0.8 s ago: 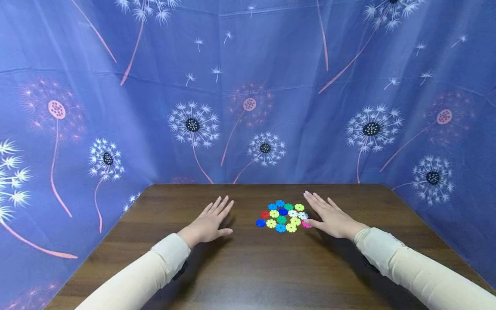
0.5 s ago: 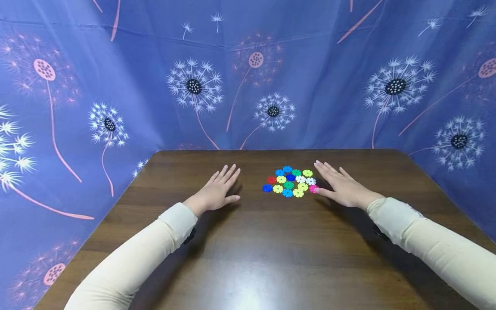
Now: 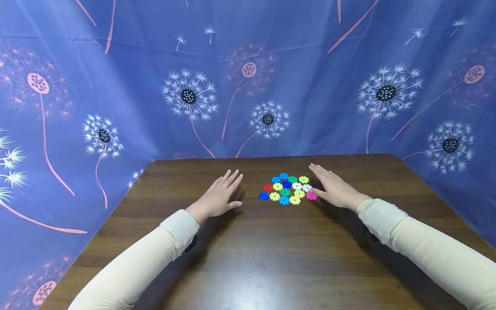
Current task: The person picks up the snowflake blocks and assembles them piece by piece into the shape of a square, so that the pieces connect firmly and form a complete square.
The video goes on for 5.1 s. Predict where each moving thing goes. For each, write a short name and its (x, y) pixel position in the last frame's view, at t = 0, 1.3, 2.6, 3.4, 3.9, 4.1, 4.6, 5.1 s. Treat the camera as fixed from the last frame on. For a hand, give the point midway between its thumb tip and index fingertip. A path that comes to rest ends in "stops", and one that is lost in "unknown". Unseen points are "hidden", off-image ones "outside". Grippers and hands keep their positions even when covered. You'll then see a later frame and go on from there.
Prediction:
dark blue snowflake block: (263, 196) (263, 196) (264, 195) (262, 195) (261, 195) (260, 195) (258, 191) (257, 185)
pink snowflake block: (312, 195) (312, 195) (312, 194) (312, 193) (312, 194) (313, 195) (313, 193) (305, 187)
left hand: (246, 190) (265, 191) (269, 196) (266, 196) (265, 196) (265, 196) (262, 191) (261, 186)
right hand: (315, 179) (317, 191) (319, 196) (320, 196) (319, 197) (319, 197) (320, 195) (312, 189)

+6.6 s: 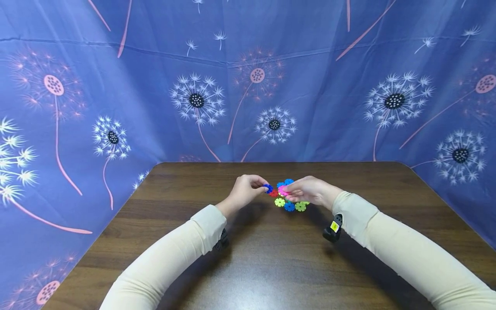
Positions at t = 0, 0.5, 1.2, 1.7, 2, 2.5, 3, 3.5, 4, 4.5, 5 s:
dark blue snowflake block: (268, 188) (270, 189) (271, 192) (268, 190) (266, 191) (266, 192) (263, 188) (261, 189) stops
pink snowflake block: (283, 190) (279, 192) (278, 197) (277, 194) (275, 194) (274, 196) (272, 190) (271, 191) stops
left hand: (273, 189) (275, 190) (276, 193) (280, 193) (282, 195) (282, 197) (280, 193) (278, 194) stops
right hand: (288, 192) (284, 193) (281, 196) (282, 193) (280, 194) (281, 196) (290, 184) (300, 181) (310, 183) (319, 186) (320, 191)

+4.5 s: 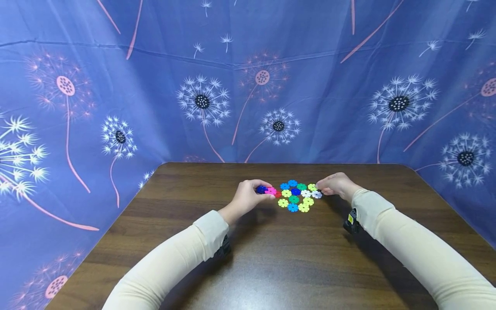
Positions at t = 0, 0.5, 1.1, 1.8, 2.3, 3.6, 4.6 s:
white snowflake block: (317, 195) (317, 195) (316, 194) (319, 193) (313, 188) (286, 190) (282, 193)
right hand: (322, 187) (323, 192) (322, 196) (325, 193) (318, 188) (292, 191) (288, 194)

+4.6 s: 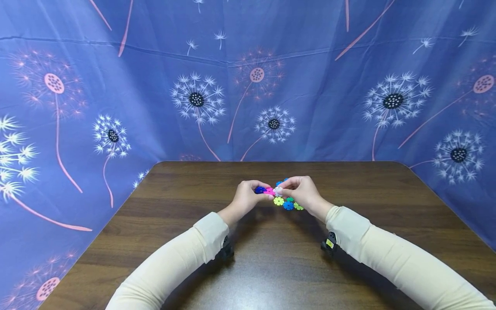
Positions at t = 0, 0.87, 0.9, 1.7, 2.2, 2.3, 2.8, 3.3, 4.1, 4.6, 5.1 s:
right hand: (283, 192) (285, 191) (285, 191) (283, 194) (296, 191) (298, 190) (308, 191) (310, 199) (311, 203) (311, 201) (311, 197)

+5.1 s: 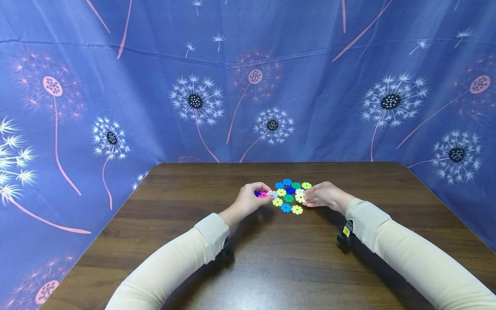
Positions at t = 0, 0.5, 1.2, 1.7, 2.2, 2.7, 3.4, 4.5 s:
yellow snowflake block: (300, 196) (296, 190) (284, 195) (282, 194) (280, 195) (279, 196) (277, 197) (274, 198)
right hand: (309, 197) (305, 191) (295, 196) (293, 197) (290, 197) (290, 197) (287, 198) (308, 183)

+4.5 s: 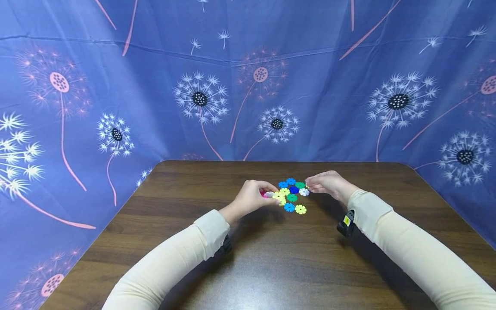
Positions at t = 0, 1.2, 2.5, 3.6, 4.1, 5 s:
yellow snowflake block: hidden (309, 184) (315, 183) (294, 192) (290, 195) (289, 197)
right hand: (313, 183) (315, 184) (320, 187) (299, 195) (296, 200) (296, 201)

